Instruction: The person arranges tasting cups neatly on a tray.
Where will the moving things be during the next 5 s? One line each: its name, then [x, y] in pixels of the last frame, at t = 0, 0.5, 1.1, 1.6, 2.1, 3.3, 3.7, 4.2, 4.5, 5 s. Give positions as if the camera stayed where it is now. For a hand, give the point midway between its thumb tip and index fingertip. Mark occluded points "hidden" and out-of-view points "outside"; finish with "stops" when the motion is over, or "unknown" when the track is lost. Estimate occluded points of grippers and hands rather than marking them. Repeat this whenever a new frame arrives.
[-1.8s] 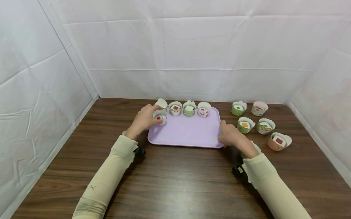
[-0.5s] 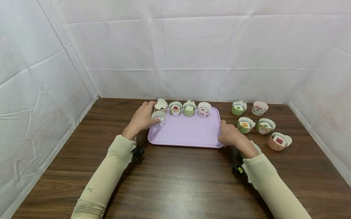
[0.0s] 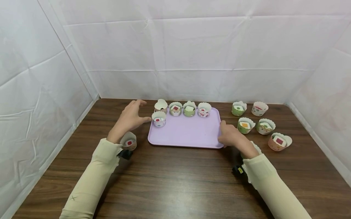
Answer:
peach cup with red-dot sample: [129, 142] [129, 142] [129, 141] [129, 142] [129, 140] [136, 128] [142, 119] [154, 112] [164, 111] [173, 112]
left hand: [151, 110] [140, 120] [136, 138] [134, 141] [135, 139] [141, 125] [146, 117] [159, 110] [169, 109] [176, 110]

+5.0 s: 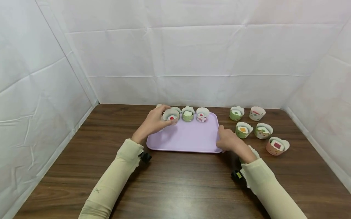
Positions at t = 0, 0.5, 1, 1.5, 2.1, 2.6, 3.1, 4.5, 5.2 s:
peach cup with red-dot sample: [171, 117] [172, 120] [173, 124] stops
left hand: [175, 115] [177, 118] [177, 122] [178, 120] [173, 116] [152, 119] [154, 130] stops
right hand: [220, 134] [219, 134] [220, 135] [220, 134] [220, 133] [220, 133] [220, 134] [220, 135] [248, 119]

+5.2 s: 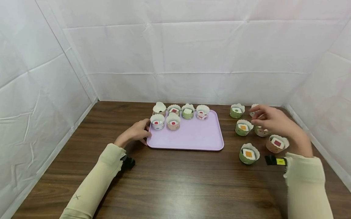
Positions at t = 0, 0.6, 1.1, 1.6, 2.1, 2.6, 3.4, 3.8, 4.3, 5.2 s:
peach cup with red-square sample: [277, 144] [277, 144] [277, 144] [277, 144] [277, 144] [277, 143] [284, 141] [283, 133] [272, 126] [244, 120]
right hand: [249, 116] [277, 131] [279, 141] unknown

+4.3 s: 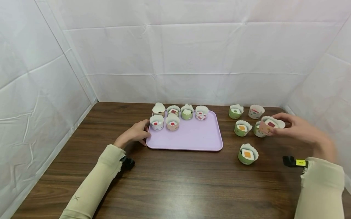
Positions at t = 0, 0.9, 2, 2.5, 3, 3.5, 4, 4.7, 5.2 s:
peach cup with red-square sample: [270, 126] [243, 120] [197, 117] [190, 121] [189, 123] stops
right hand: [269, 125] [241, 120] [196, 115] [190, 120] [189, 122] [189, 122] [189, 122] [195, 115] [207, 121]

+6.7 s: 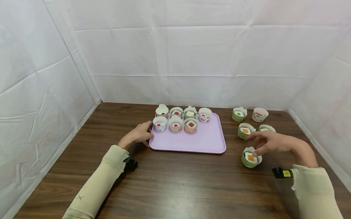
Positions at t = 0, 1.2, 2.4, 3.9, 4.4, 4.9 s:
green cup with orange-square sample: [251, 158] [252, 158] [249, 149] [231, 129] [218, 122] [213, 119]
right hand: [248, 145] [250, 154] [248, 146] [229, 127] [218, 120] [213, 116]

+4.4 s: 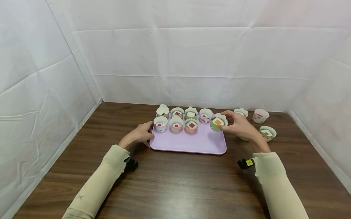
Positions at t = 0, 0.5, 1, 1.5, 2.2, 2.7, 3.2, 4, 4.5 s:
green cup with orange-square sample: [218, 122] [214, 120] [209, 124] [209, 126] stops
right hand: [219, 121] [214, 117] [211, 120] [211, 122] [209, 125] [209, 126] [209, 125] [217, 117] [235, 113]

